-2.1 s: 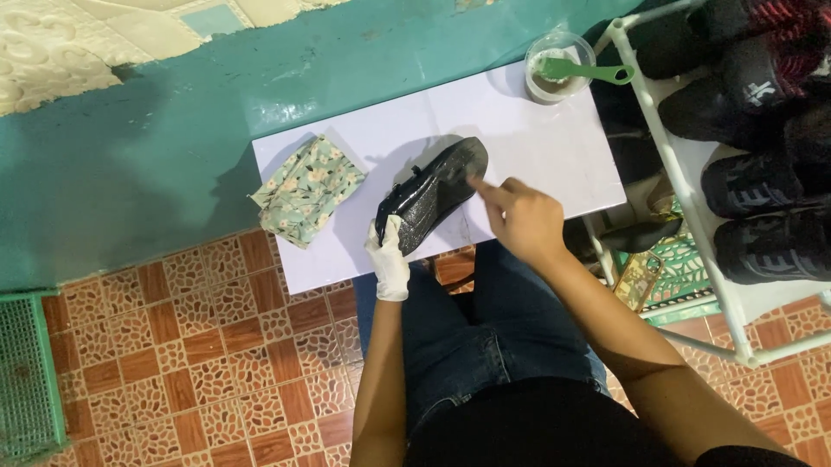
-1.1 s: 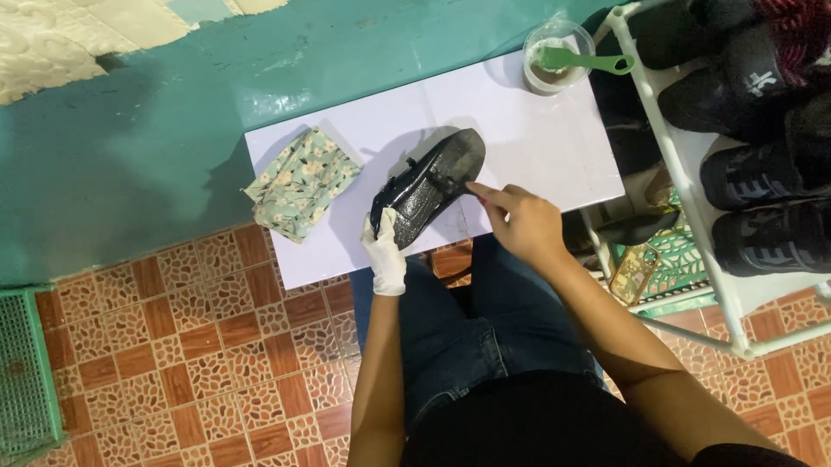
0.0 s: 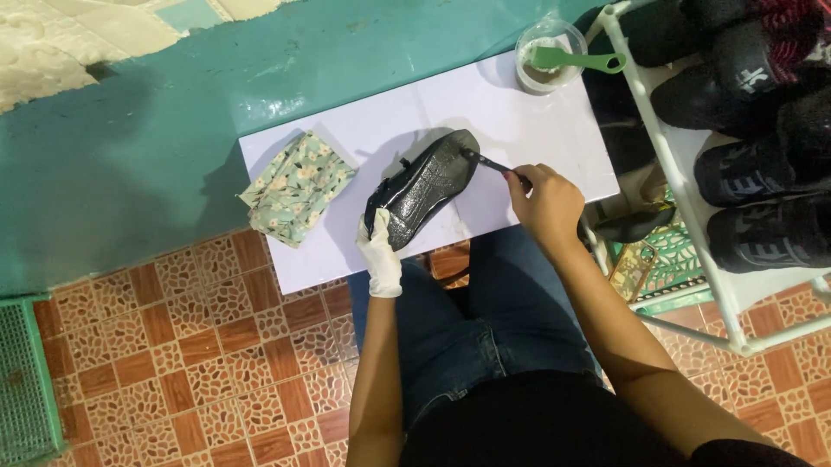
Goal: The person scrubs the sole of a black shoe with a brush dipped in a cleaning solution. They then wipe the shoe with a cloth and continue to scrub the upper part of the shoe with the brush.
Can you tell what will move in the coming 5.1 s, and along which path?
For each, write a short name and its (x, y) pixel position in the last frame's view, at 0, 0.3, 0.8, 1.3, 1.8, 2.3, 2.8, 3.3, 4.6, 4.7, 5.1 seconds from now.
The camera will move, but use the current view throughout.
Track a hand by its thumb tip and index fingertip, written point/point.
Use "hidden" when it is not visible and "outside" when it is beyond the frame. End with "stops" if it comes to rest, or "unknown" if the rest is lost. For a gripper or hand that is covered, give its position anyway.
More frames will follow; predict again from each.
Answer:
small black brush: (500, 169) (489, 183) (495, 175) (561, 75) (615, 17) (559, 88) (499, 170) (485, 183) (489, 183) (471, 203) (474, 198)
right hand: (511, 176)/(515, 177) (496, 188)/(502, 188) (502, 180)/(508, 184) (579, 85)/(569, 70) (644, 45)/(626, 14) (575, 110)/(561, 93) (506, 175)/(507, 175) (496, 190)/(500, 187) (500, 193)/(506, 191) (483, 209)/(488, 207) (481, 209)/(484, 203)

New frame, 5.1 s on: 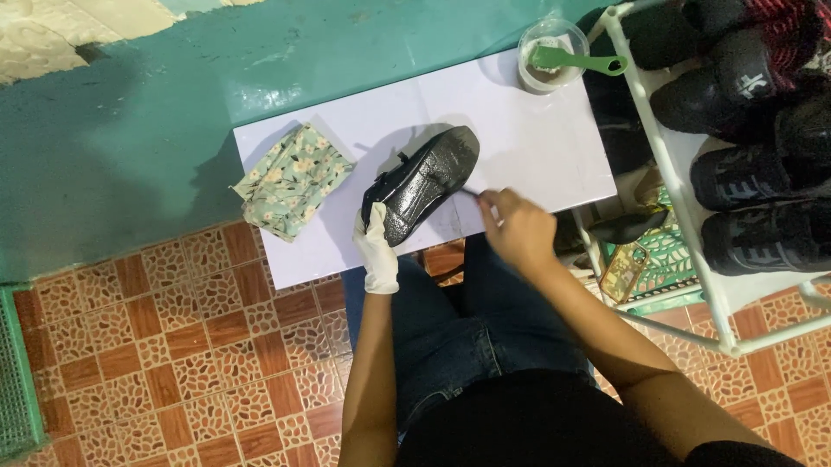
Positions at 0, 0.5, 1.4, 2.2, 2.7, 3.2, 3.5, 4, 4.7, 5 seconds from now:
small black brush: (474, 193) (457, 209) (463, 193) (469, 189) (466, 185) (464, 187) (493, 195) (492, 191) (496, 183) (477, 175)
right hand: (481, 204)/(484, 199) (469, 219)/(468, 211) (478, 201)/(477, 195) (483, 196)/(483, 189) (478, 190)/(474, 184) (479, 193)/(475, 187) (507, 203)/(506, 199) (505, 198)/(504, 193) (510, 190)/(507, 185) (496, 181)/(493, 176)

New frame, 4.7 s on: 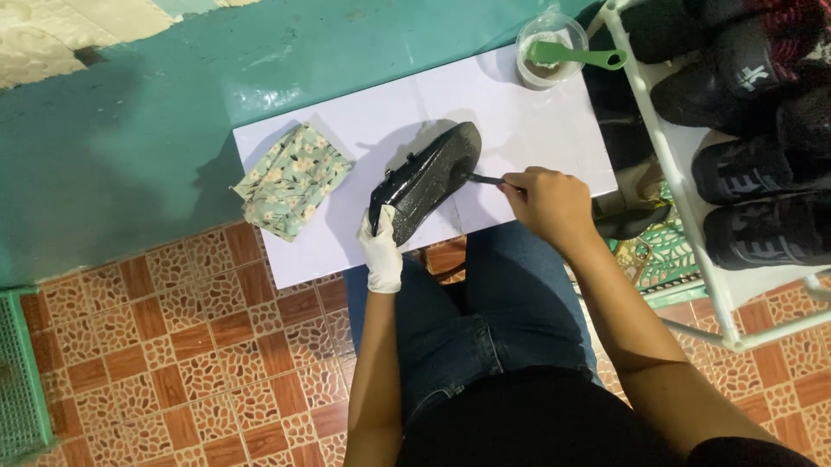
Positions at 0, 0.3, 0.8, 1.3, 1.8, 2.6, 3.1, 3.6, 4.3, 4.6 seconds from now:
small black brush: (495, 182) (475, 173) (503, 186) (492, 177) (483, 166) (499, 162) (492, 151) (513, 164) (519, 153) (499, 148)
right hand: (508, 187)/(506, 183) (494, 179)/(491, 175) (523, 193)/(520, 188) (507, 182)/(501, 177) (491, 170)/(488, 163) (511, 170)/(509, 163) (506, 160)/(502, 151) (528, 169)/(527, 163) (528, 160)/(528, 152) (513, 156)/(511, 147)

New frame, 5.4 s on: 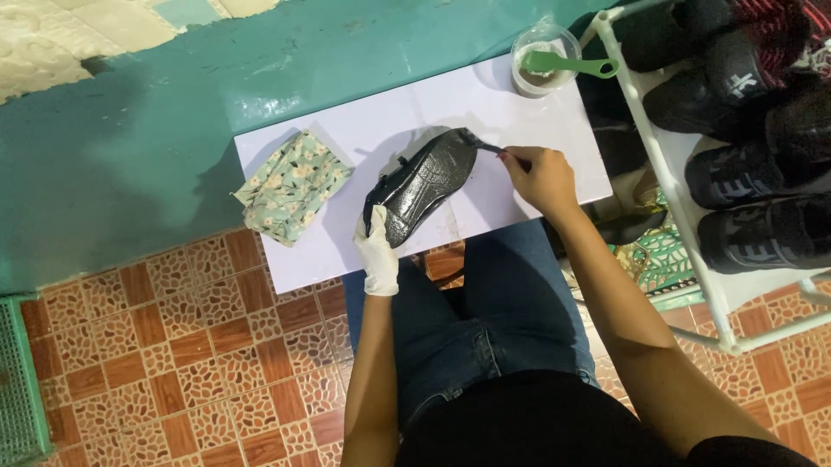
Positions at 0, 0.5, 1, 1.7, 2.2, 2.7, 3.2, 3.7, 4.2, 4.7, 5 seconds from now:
small black brush: (496, 149) (510, 130) (551, 79) (565, 62) (495, 142) (495, 143) (495, 147) (494, 155) (489, 158) (483, 164) (495, 153)
left hand: (379, 208)/(389, 210) (385, 203)/(389, 204) (377, 208)/(386, 203) (375, 209)/(378, 199) (380, 209)/(390, 214) (384, 203)/(385, 204) (379, 199)/(379, 199) (365, 189)/(363, 193) (358, 185)/(358, 193) (349, 189)/(356, 193) (350, 186)/(358, 190)
right hand: (503, 161)/(503, 153) (519, 139)/(518, 136) (562, 79)/(576, 94) (575, 72)/(581, 78) (512, 153)/(496, 141) (513, 157)/(497, 141) (510, 160)/(496, 145) (510, 173)/(497, 155) (508, 176)/(494, 158) (501, 184)/(485, 165) (511, 168)/(498, 149)

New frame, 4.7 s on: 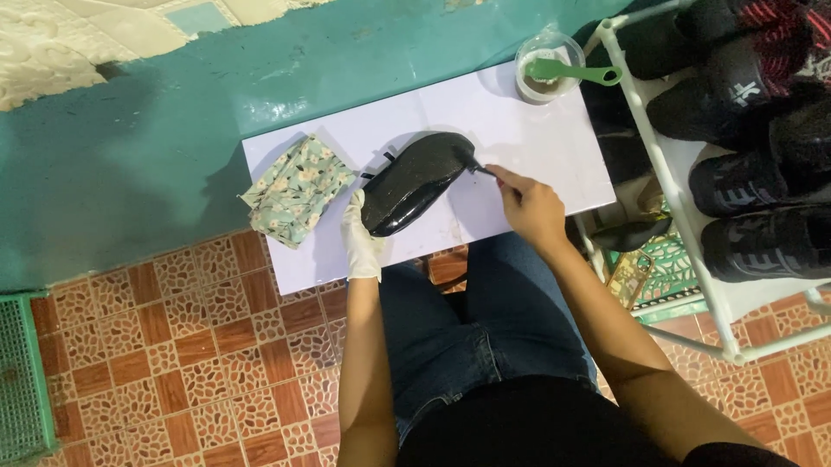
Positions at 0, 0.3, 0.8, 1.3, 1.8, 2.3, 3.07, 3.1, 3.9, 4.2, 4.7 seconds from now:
small black brush: (487, 171) (499, 160) (499, 161) (490, 166) (477, 178) (460, 182) (555, 72) (560, 64) (492, 155) (461, 185) (467, 179)
right hand: (504, 191)/(489, 172) (515, 176)/(501, 156) (515, 176)/(501, 158) (508, 184)/(494, 167) (496, 198)/(483, 180) (481, 199)/(464, 185) (585, 81)/(556, 62) (590, 76)/(562, 58) (509, 172)/(495, 153) (488, 207)/(468, 185) (491, 208)/(474, 178)

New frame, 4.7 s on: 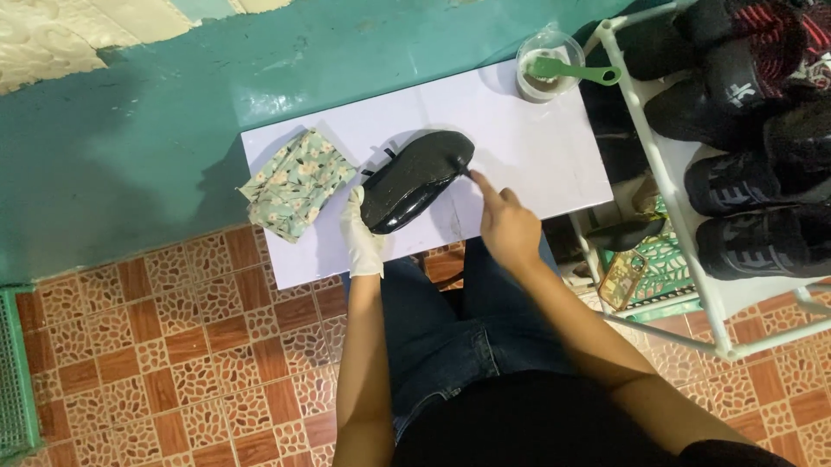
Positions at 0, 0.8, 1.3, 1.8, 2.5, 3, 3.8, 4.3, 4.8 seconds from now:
black shoe: (415, 180) (419, 184) (420, 187) (420, 188) (426, 186) (428, 190) stops
small black brush: (469, 174) (424, 213) (441, 199) (475, 161) (432, 205) (451, 188) (471, 182) (446, 188) (417, 231)
left hand: (357, 182)/(366, 186) (362, 193)/(367, 199) (371, 197)/(371, 198) (372, 203)/(372, 204) (380, 207)/(378, 204) (387, 211)/(390, 212) (401, 221)/(402, 220) (385, 207)/(393, 207) (352, 225)/(358, 213)
right hand: (493, 203)/(476, 173) (452, 244)/(429, 219) (464, 229)/(446, 205) (496, 194)/(479, 165) (456, 231)/(433, 205) (474, 214)/(455, 194) (497, 208)/(482, 187) (474, 217)/(454, 193) (449, 258)/(427, 236)

